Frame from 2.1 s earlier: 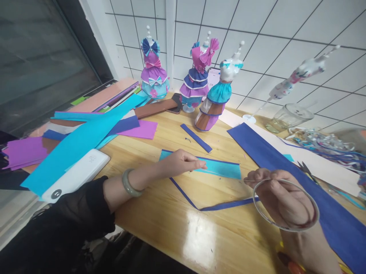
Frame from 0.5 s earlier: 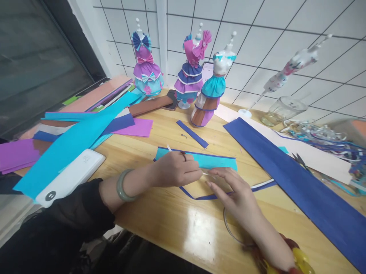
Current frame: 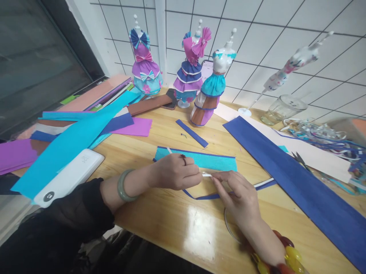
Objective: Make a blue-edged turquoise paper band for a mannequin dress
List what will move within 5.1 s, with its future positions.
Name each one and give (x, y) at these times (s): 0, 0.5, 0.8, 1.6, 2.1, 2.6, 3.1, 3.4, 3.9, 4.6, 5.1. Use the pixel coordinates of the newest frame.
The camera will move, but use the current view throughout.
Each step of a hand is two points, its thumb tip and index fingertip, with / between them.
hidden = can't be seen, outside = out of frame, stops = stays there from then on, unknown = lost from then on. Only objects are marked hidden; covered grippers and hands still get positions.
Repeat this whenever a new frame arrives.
thin double-sided tape roll: (237, 225) (238, 225) (237, 226) (238, 227) (237, 226) (238, 226) (238, 225) (237, 225) (237, 227) (227, 211) (216, 200)
left hand: (198, 178)/(196, 176) (199, 171)/(204, 167) (204, 175)/(203, 176) (208, 178)/(204, 179) (206, 173)/(203, 177) (204, 177)/(198, 176) (201, 178)/(204, 173) (201, 175)/(199, 175) (189, 176)/(183, 177) (165, 163)/(164, 165) (152, 159)/(149, 163)
right hand: (216, 181)/(213, 181) (220, 182)/(216, 180) (219, 182)/(215, 179) (216, 181)/(213, 174) (215, 183)/(211, 179) (215, 183)/(213, 181) (215, 183)/(212, 180) (213, 183)/(210, 180) (209, 184)/(212, 161) (203, 182)/(205, 189) (190, 168)/(190, 174)

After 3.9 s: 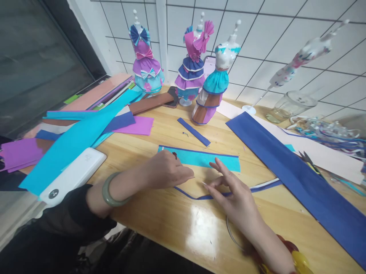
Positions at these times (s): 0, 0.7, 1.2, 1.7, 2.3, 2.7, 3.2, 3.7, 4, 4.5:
thin double-sided tape roll: (239, 228) (229, 211) (218, 200) (220, 197) (220, 194) stops
left hand: (190, 175)/(184, 176) (166, 162)/(165, 164) (153, 157)/(150, 161) stops
right hand: (211, 184)/(214, 160) (205, 182)/(206, 188) (192, 167)/(192, 173) (189, 168)/(193, 171) (192, 163)/(196, 168) stops

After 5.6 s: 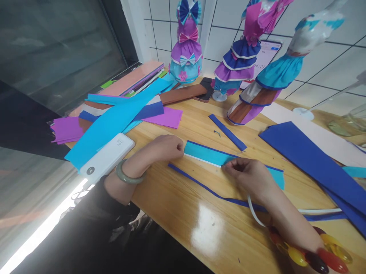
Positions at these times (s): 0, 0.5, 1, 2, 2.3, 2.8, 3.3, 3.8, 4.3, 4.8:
thin double-sided tape roll: (262, 209) (262, 207) (260, 207) (262, 204) (271, 208) (272, 208) (275, 205) (272, 205) (279, 210) (279, 212)
left hand: (178, 152)/(176, 155) (179, 152)/(172, 154) (195, 146)/(194, 144) (213, 171)/(213, 171) stops
right hand: (225, 167)/(227, 174) (225, 168)/(227, 174) (225, 167)/(227, 174) (234, 167)/(234, 170) (239, 179)/(244, 183) (253, 181)/(265, 197) (257, 184)/(257, 191) (253, 184)/(257, 192) (260, 187)/(260, 193) (263, 185)/(260, 189)

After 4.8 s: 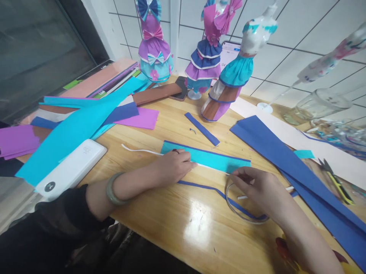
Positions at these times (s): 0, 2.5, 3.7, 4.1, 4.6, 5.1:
thin double-sided tape roll: (247, 199) hidden (196, 190) (197, 189) (205, 186) (249, 188)
left hand: (189, 169)/(190, 169) (193, 183)/(194, 168) (195, 176)/(193, 169) (191, 171)/(193, 169) (195, 174)/(193, 169) (196, 180)/(191, 168)

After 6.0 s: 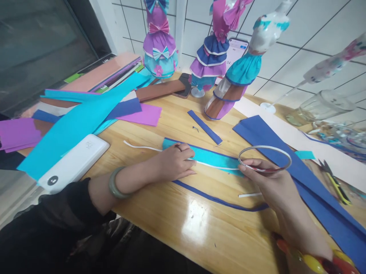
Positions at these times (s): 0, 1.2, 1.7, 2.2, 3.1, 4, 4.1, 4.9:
thin double-sided tape roll: (265, 159) (279, 172) (279, 172) (265, 171) (253, 170) (249, 167) (250, 167) (246, 164)
left hand: (194, 173)/(191, 166) (189, 169)/(189, 166) (189, 169)/(189, 166) (189, 168)/(189, 166) (189, 168)/(190, 166) (189, 168)/(191, 165) (189, 168)/(191, 165) (228, 186)/(225, 175)
right hand: (239, 166)/(242, 164) (246, 176)/(247, 173) (248, 177)/(249, 173) (244, 175)/(246, 174) (241, 176)/(244, 174) (244, 177)/(243, 179) stops

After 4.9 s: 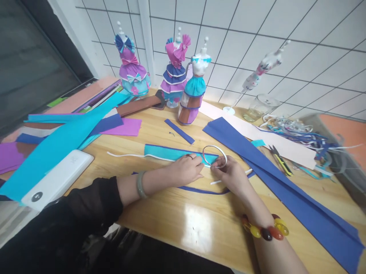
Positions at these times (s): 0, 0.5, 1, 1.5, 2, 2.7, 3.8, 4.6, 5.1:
thin double-sided tape roll: (214, 157) (225, 158) (227, 159) (231, 161) (235, 162) (229, 157) (225, 157) stops
blue-edged turquoise paper band: (180, 155) (180, 155) (180, 155) (180, 155) (180, 155) (190, 157) (184, 156) (182, 155) (181, 155)
left hand: (202, 177)/(200, 169) (206, 182)/(206, 168) (209, 184)/(208, 168) (213, 186)/(214, 168) (214, 186)/(218, 167) (176, 151)/(178, 142) (152, 156)/(161, 142) (150, 157)/(162, 143) (149, 154)/(157, 141)
right hand: (213, 168)/(214, 169) (220, 166)/(220, 166) (226, 168)/(224, 168) (230, 171)/(228, 170) (232, 172)/(231, 171) (228, 166)/(225, 165) (203, 173)/(198, 166) stops

